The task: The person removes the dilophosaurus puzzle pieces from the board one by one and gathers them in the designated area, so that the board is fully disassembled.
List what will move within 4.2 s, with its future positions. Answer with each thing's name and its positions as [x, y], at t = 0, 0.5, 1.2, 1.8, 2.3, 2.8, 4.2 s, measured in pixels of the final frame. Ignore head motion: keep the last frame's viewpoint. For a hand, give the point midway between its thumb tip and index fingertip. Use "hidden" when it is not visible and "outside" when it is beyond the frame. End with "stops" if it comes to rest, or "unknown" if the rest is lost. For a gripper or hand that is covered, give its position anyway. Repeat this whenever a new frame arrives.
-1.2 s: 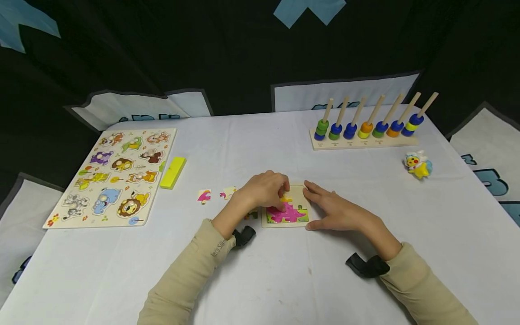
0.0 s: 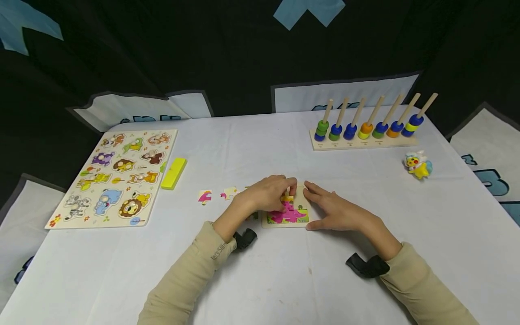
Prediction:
pink and yellow puzzle piece: [288, 201] [289, 202] [291, 200] [289, 194] [273, 183] [223, 196] [230, 216]
left hand: [281, 203] [285, 201] [287, 196] [284, 192] [266, 181] [217, 194] [225, 212]

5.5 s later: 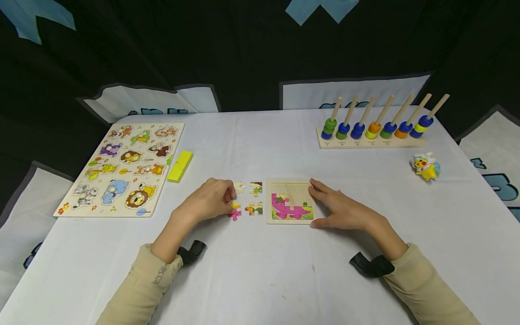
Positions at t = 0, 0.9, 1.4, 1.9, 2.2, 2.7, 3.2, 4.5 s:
pink and dark green puzzle piece: [278, 200] [278, 200] [278, 200] [278, 200] [278, 200] [281, 199] [282, 196] [270, 173]
left hand: [228, 205] [231, 212] [233, 202] [266, 191] [274, 195] [274, 200] [277, 199] [265, 174]

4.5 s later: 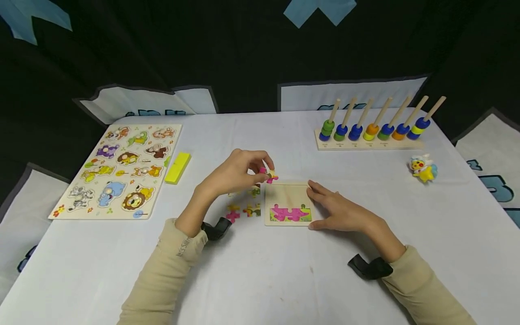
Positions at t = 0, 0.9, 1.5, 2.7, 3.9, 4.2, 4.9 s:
pink and dark green puzzle piece: [268, 174] [216, 191] [208, 212] [204, 217] stops
left hand: [263, 175] [213, 189] [204, 208] [201, 212] [205, 213] [230, 198] [298, 211]

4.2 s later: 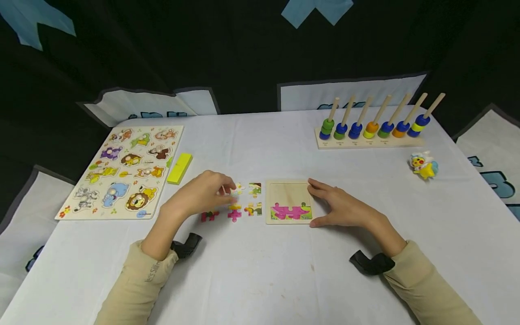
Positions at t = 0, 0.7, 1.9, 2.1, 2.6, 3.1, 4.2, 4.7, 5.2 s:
green corner puzzle piece with pink tail: [306, 212] [306, 212] [308, 211] [308, 208] [309, 187] [274, 192] [254, 229] stops
left hand: [231, 197] [299, 209] [302, 212] [304, 208] [302, 184] [268, 192] [248, 225] stops

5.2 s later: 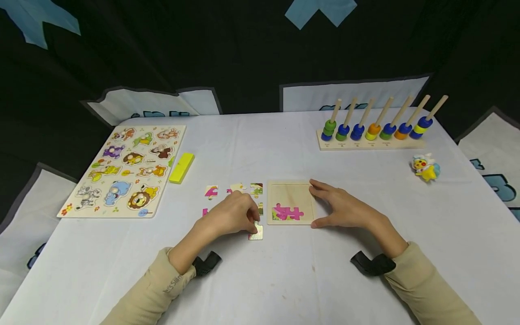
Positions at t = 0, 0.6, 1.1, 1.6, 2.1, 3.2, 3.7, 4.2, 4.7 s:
mostly pink puzzle piece: [293, 213] [293, 213] [293, 213] [293, 213] [295, 213] [298, 202] [287, 173] [263, 171] [234, 189]
left hand: [251, 228] [247, 219] [278, 201] [281, 212] [280, 213] [284, 204] [277, 179] [255, 176] [227, 192]

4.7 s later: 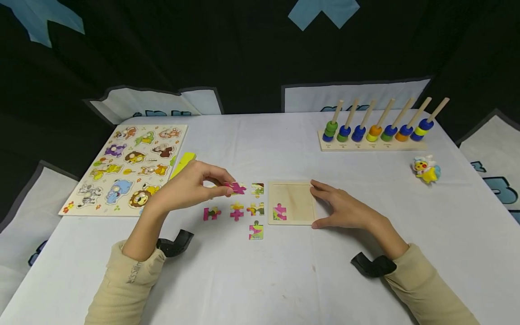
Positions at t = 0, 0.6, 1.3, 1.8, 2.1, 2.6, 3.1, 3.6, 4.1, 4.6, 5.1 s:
mostly pink puzzle piece: [236, 189] [233, 219] [235, 232] stops
pink and green corner puzzle piece: [279, 213] [279, 213] [279, 213] [279, 213] [279, 213] [279, 213] [279, 213] [280, 213] [281, 211] [282, 202] [250, 195]
left hand: [229, 192] [225, 218] [226, 228] [227, 230] [228, 229] [230, 227] [255, 211] [273, 209] [273, 210] [275, 199] [246, 192]

